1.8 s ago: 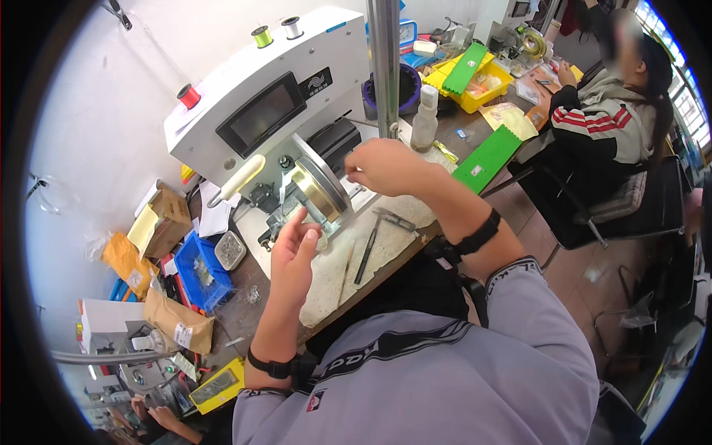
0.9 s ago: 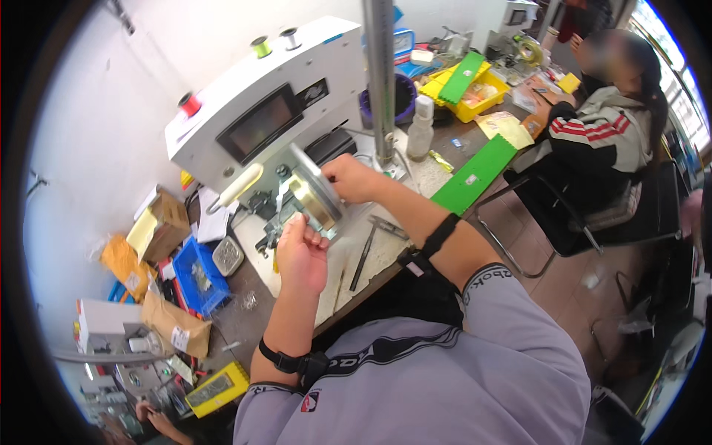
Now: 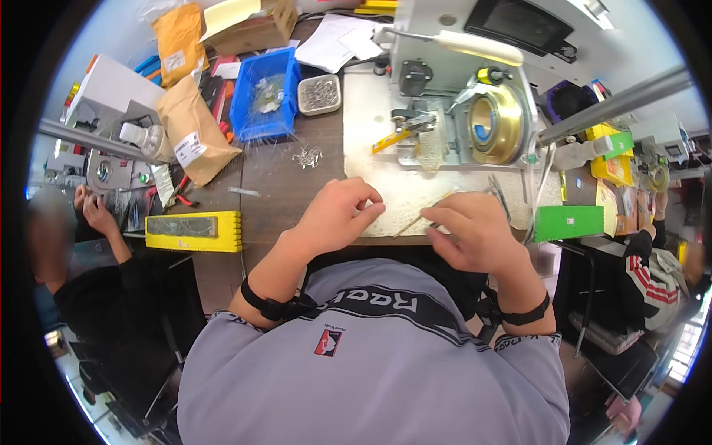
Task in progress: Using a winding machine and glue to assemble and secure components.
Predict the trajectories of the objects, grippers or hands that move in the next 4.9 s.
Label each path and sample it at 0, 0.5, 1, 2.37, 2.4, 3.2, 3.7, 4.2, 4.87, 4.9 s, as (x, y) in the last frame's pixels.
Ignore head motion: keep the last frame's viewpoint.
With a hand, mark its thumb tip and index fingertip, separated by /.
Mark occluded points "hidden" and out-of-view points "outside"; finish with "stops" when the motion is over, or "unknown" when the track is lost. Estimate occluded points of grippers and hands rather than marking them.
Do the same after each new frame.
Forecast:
small metal fishing hook: hidden hidden hidden (373, 175) (378, 173) (446, 123) (458, 132) (440, 114) (434, 115) (434, 115)
left hand: (377, 207)/(374, 202) (315, 176)/(315, 170) (312, 156)/(313, 147) (365, 173)/(367, 172) (370, 170)/(371, 169) (380, 128)/(377, 119) (417, 135)/(430, 124) (404, 102)/(400, 104) (386, 126)/(387, 143) (383, 126)/(383, 142)
right hand: (437, 224)/(432, 207) (337, 193)/(336, 160) (331, 184)/(330, 154) (375, 180)/(377, 180) (382, 176)/(382, 177) (447, 125)/(439, 132) (462, 135)/(452, 141) (440, 119)/(434, 126) (434, 117)/(430, 125) (434, 117)/(430, 124)

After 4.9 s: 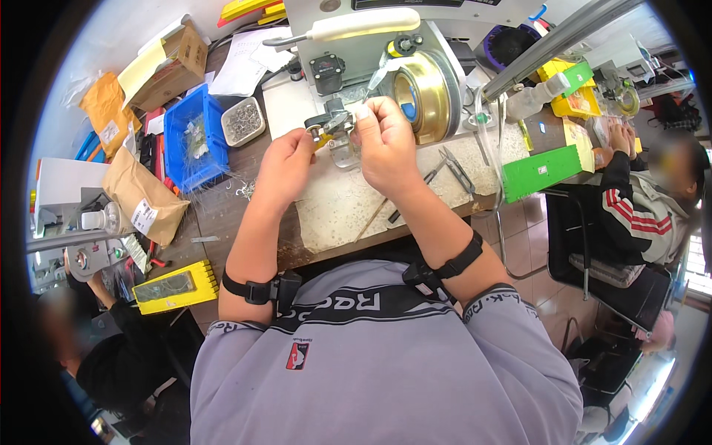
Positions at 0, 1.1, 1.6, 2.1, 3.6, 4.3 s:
left hand: (312, 133)/(319, 148) (323, 129)/(328, 140) (319, 124)/(331, 132) (367, 166)/(364, 137) (305, 131)/(300, 139) (317, 113)/(323, 113)
right hand: (358, 109)/(356, 118) (359, 106)/(353, 113) (364, 147)/(356, 161) (414, 213)/(422, 214) (423, 204)/(429, 199) (423, 202)/(429, 198)

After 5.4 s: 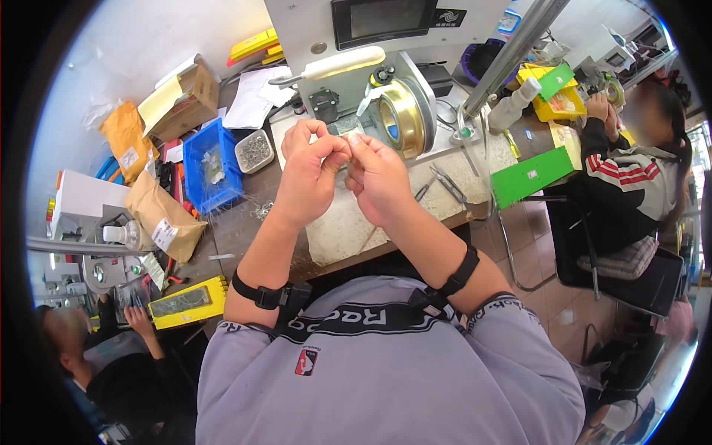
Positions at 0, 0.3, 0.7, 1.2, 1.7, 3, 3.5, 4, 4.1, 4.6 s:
thin wooden glue brush: (368, 238) (368, 238) (368, 238) (368, 238) (368, 238) (368, 238) (367, 175) (361, 164) (364, 167) (370, 180)
left hand: (344, 155)/(344, 153) (348, 171)/(347, 169) (339, 158)/(331, 156) (341, 130)/(345, 123) (345, 139)/(339, 133) (345, 170)/(356, 163) (343, 167)/(350, 160) unknown
right hand: (355, 134)/(348, 144) (356, 145)/(351, 150) (357, 153)/(356, 158) (352, 129)/(349, 126) (361, 141)/(359, 143) (396, 225)/(393, 219) (389, 184)/(389, 175) (375, 169)/(374, 156) (375, 172)/(376, 162) (387, 186)/(386, 174)

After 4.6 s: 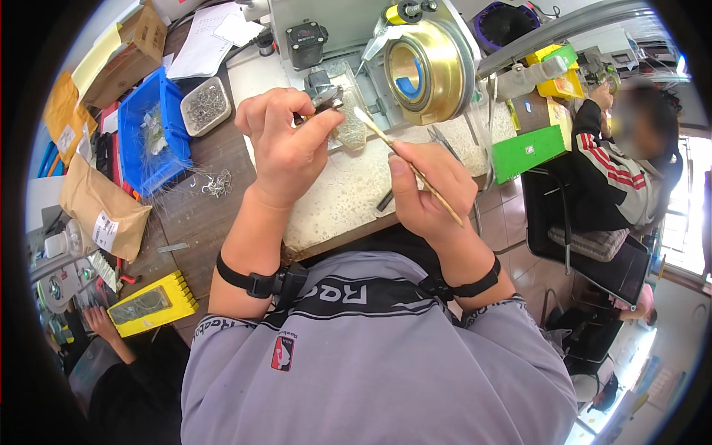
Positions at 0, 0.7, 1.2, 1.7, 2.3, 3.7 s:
thin wooden glue brush: (411, 168) (412, 157) (401, 146) (422, 178) (372, 179) (372, 179)
metal thread snips: (442, 141) (442, 141) (442, 141) (442, 141) (442, 141) (467, 141)
right hand: (392, 157)/(395, 142) (393, 144)/(398, 129) (388, 143)/(391, 126) (404, 168)/(402, 157) (397, 175)/(389, 158) (455, 158)/(459, 156)

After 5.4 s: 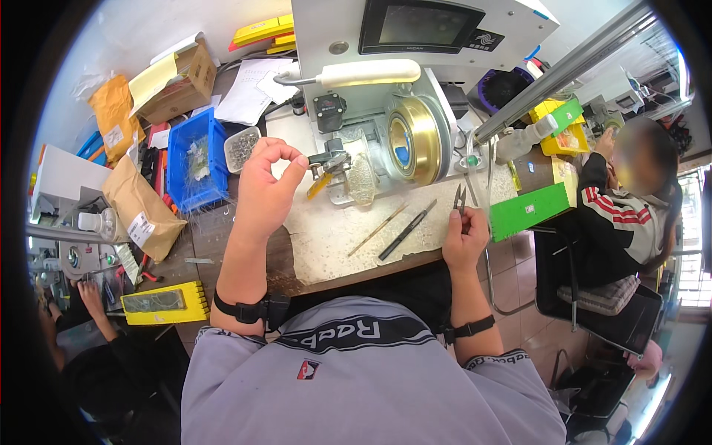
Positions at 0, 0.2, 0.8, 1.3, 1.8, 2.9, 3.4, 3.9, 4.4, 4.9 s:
metal thread snips: (461, 202) (461, 202) (460, 202) (460, 202) (461, 203) (460, 202) (461, 209) (388, 216) (380, 180) (371, 172)
left hand: (303, 161)/(298, 164) (302, 165)/(297, 167) (319, 204)/(313, 190) (318, 213)/(316, 185) (314, 214)/(313, 186) (310, 209)/(313, 190) (333, 178)/(331, 151) (331, 165)/(334, 153) (331, 172)/(326, 162) (332, 174)/(327, 164)

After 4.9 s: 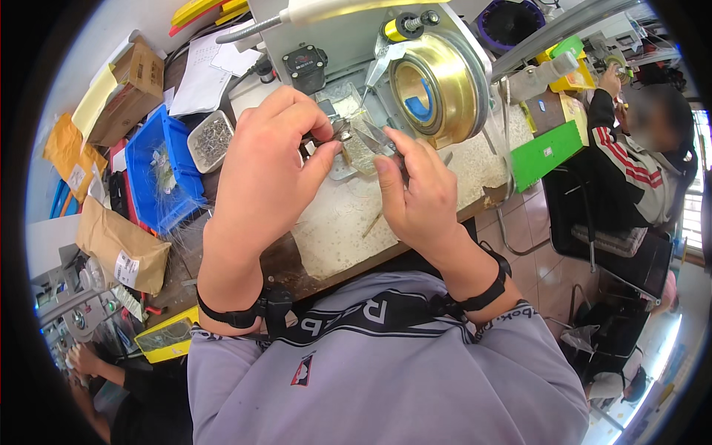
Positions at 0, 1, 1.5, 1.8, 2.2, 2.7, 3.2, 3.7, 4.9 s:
metal thread snips: (380, 142) (381, 141) (380, 140) (379, 136) (373, 134) (406, 178) (470, 161) (500, 153) (500, 153)
left hand: (326, 150)/(317, 139) (326, 125)/(322, 128) (341, 128)/(336, 132) (341, 139)/(334, 139) (337, 142)/(332, 143) (145, 201)/(150, 201) (133, 167)/(128, 152) (124, 165)/(115, 144) (235, 154)/(236, 137)
right hand: (377, 161)/(387, 133) (380, 161)/(392, 128) (372, 163)/(389, 123) (372, 158)/(390, 119) (372, 155)/(382, 127) (403, 192)/(411, 162) (471, 160)/(481, 143) (433, 172)/(432, 160) (351, 132)/(348, 125)

